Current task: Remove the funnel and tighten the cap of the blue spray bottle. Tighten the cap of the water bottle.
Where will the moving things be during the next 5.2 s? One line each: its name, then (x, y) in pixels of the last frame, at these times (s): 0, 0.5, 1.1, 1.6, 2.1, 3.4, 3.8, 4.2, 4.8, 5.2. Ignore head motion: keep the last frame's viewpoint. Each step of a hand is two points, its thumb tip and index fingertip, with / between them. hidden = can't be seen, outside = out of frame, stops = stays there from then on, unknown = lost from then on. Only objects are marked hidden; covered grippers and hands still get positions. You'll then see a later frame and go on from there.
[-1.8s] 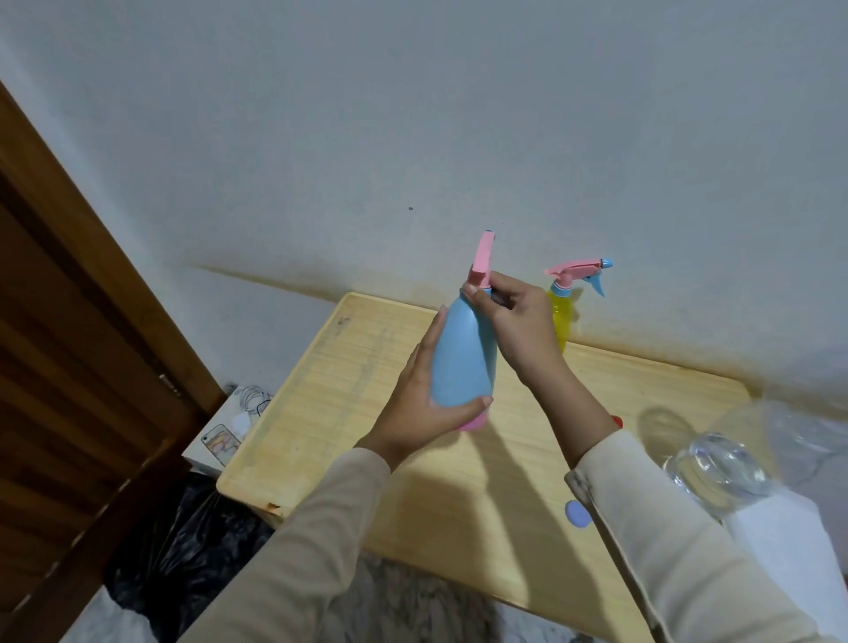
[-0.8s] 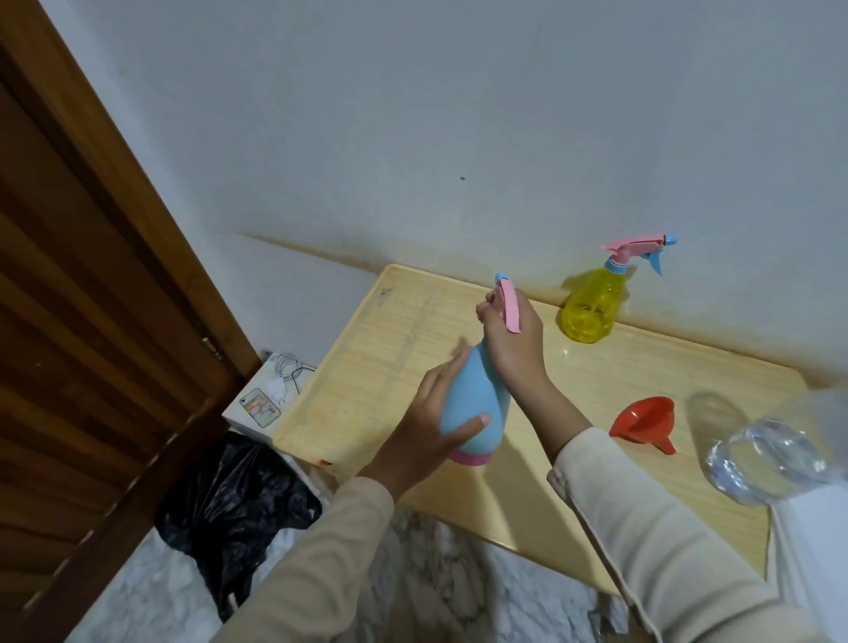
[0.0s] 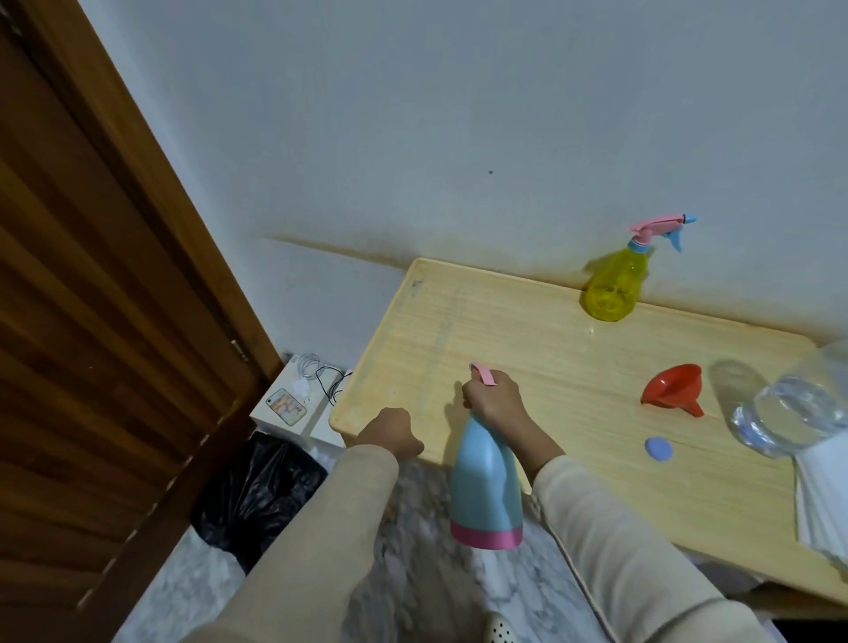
blue spray bottle with pink trigger head: (485, 469) (474, 466) (500, 441) (537, 325) (536, 283) (544, 258) stops
clear plastic water bottle: (808, 404) (808, 404) (808, 404) (808, 404) (808, 404) (808, 404) (808, 404) outside outside outside
blue water bottle cap: (659, 448) (659, 448) (659, 448) (659, 448) (659, 448) (659, 448) (659, 448) (761, 399) outside outside
left hand: (414, 447)/(401, 443) (413, 434)/(399, 436) (447, 426)/(443, 426) (571, 333)/(547, 305) (559, 284)/(552, 256) (586, 262)/(575, 245) outside outside outside outside
right hand: (474, 391)/(473, 386) (463, 388)/(463, 391) (488, 368)/(495, 371) (540, 269)/(565, 255) (553, 237)/(575, 230) (612, 279)/(632, 261) (650, 427)/(669, 409) (664, 451)/(656, 447) outside outside

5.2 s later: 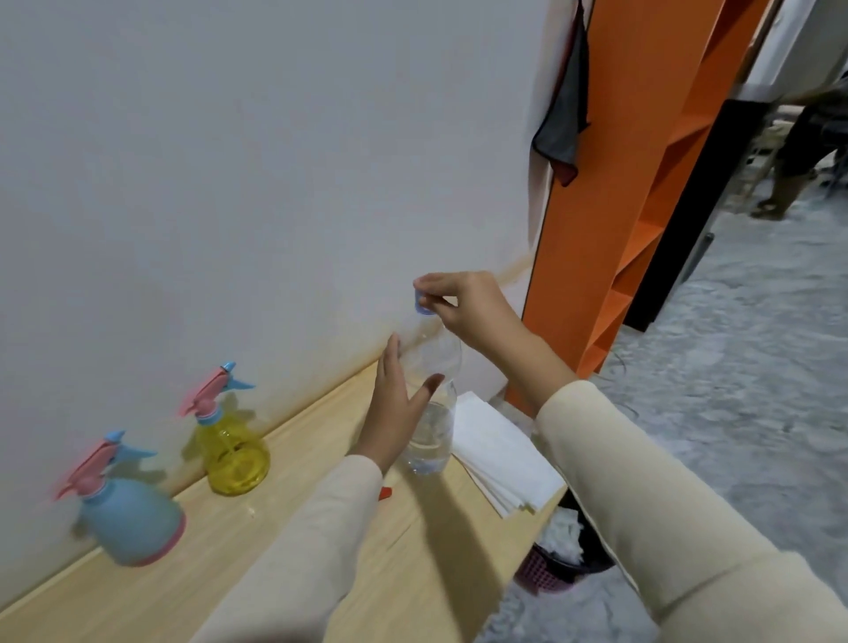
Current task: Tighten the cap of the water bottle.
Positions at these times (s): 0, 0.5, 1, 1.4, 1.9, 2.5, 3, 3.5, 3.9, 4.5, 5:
clear plastic water bottle: (432, 377) (430, 375) (431, 374) (432, 375) (430, 377) (430, 375) (429, 373) (406, 357) (352, 314) (337, 306) (339, 314)
blue water bottle cap: (423, 294) (431, 295) (432, 294) (432, 295) (431, 298) (434, 297) (431, 298) (388, 272) (339, 242) (329, 243) (330, 242)
red plastic funnel: (386, 493) (386, 493) (386, 493) (386, 493) (386, 493) (386, 493) (369, 491) (343, 437) (318, 410) (315, 417) (315, 418)
left hand: (441, 371)/(394, 330) (440, 371)/(396, 329) (440, 369)/(395, 327) (438, 369)/(395, 328) (439, 373)/(394, 331) (438, 408)/(388, 353) (376, 516)/(367, 453) (364, 449)/(331, 425) (341, 400)/(317, 396) (335, 418)/(292, 404) (445, 435)/(433, 418)
right hand: (429, 299)/(427, 295) (424, 296)/(421, 283) (425, 292)/(422, 283) (413, 294)/(422, 287) (411, 295)/(426, 293) (422, 313)/(428, 289) (409, 394)/(443, 327) (378, 366)/(416, 327) (336, 330)/(363, 291) (332, 329)/(348, 289) (464, 411)/(461, 398)

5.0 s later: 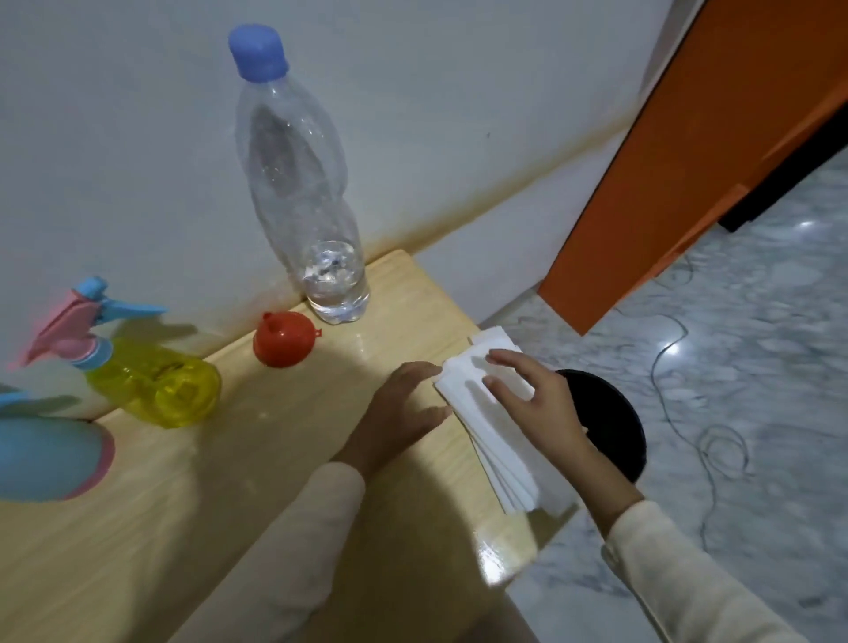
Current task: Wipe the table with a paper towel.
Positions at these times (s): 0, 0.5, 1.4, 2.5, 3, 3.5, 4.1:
single white paper towel: hidden (500, 413) (515, 424) (389, 403) (344, 493) (336, 460) (286, 425)
left hand: (451, 409)/(440, 371) (480, 424)/(486, 402) (482, 408)/(491, 396) (348, 412)/(354, 391) (276, 524)/(264, 471) (247, 534)/(212, 480) (251, 527)/(217, 482)
right hand: (485, 380)/(485, 357) (513, 458)/(514, 441) (543, 437)/(538, 437) (425, 409)/(416, 395) (342, 518)/(402, 457) (304, 450)/(379, 407) (248, 451)/(289, 378)

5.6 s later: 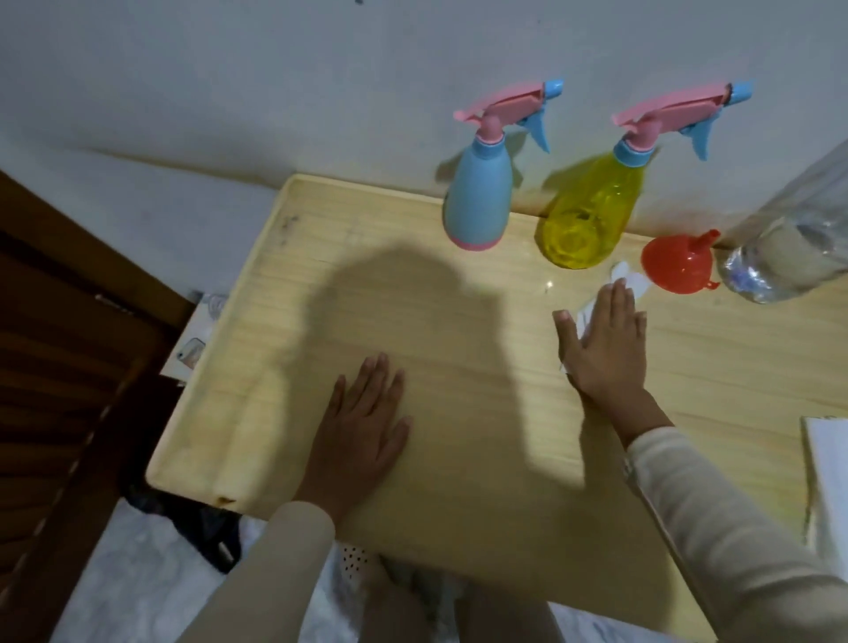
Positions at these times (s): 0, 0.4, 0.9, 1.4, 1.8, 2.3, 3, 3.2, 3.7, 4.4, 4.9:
single white paper towel: (603, 300) (498, 317) (412, 245) (297, 203) (310, 250) (526, 321) (329, 274) (275, 273) (408, 315) (680, 469) (374, 399)
left hand: (406, 414)/(397, 373) (302, 383)/(267, 328) (299, 376)/(258, 328) (297, 376)/(257, 330) (289, 379)/(254, 331) (278, 396)/(250, 341) (261, 410)/(237, 356) (259, 411)/(233, 354) (279, 413)/(243, 361) (331, 415)/(298, 374) (285, 449)/(269, 398)
right hand: (562, 314)/(611, 287) (437, 328)/(502, 312) (342, 262)/(409, 247) (264, 255)/(296, 211) (301, 299)/(319, 255) (480, 356)/(528, 342) (304, 305)/(343, 274) (258, 310)/(293, 278) (419, 356)/(430, 313) (628, 484)/(684, 486) (371, 449)/(390, 401)

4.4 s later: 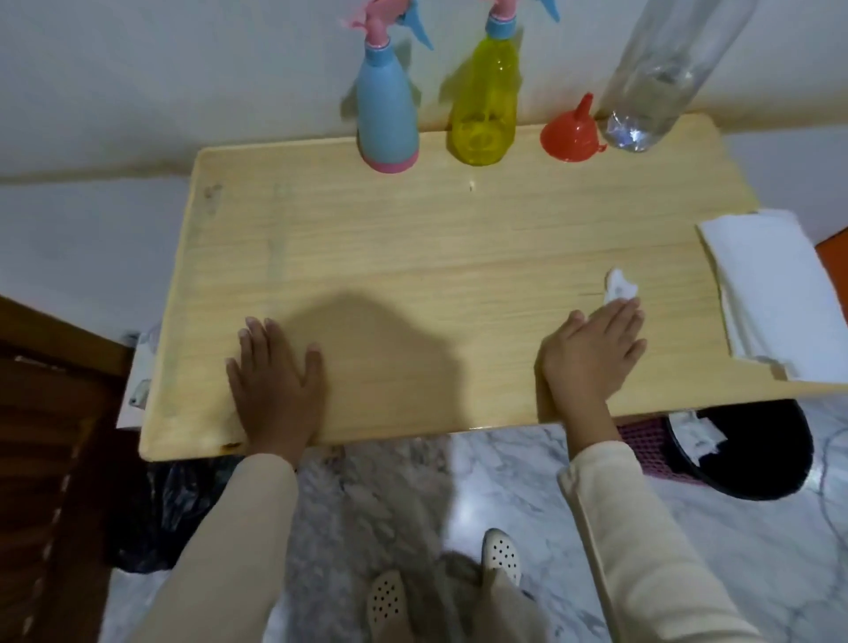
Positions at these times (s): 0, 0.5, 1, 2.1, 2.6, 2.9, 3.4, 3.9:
single white paper towel: (619, 288) (346, 315) (451, 359) (454, 405) (513, 469) (692, 537) outside hidden
left hand: (310, 346)/(266, 321) (275, 383)/(245, 350) (335, 398)/(286, 354) (336, 400)/(291, 362) (419, 471)/(392, 429) (594, 542)/(577, 483) outside/(845, 464) outside
right hand: (583, 316)/(626, 303) (357, 361)/(363, 315) (465, 404)/(472, 352) (456, 413)/(450, 393) (518, 474)/(510, 457) (676, 532)/(667, 509) outside outside

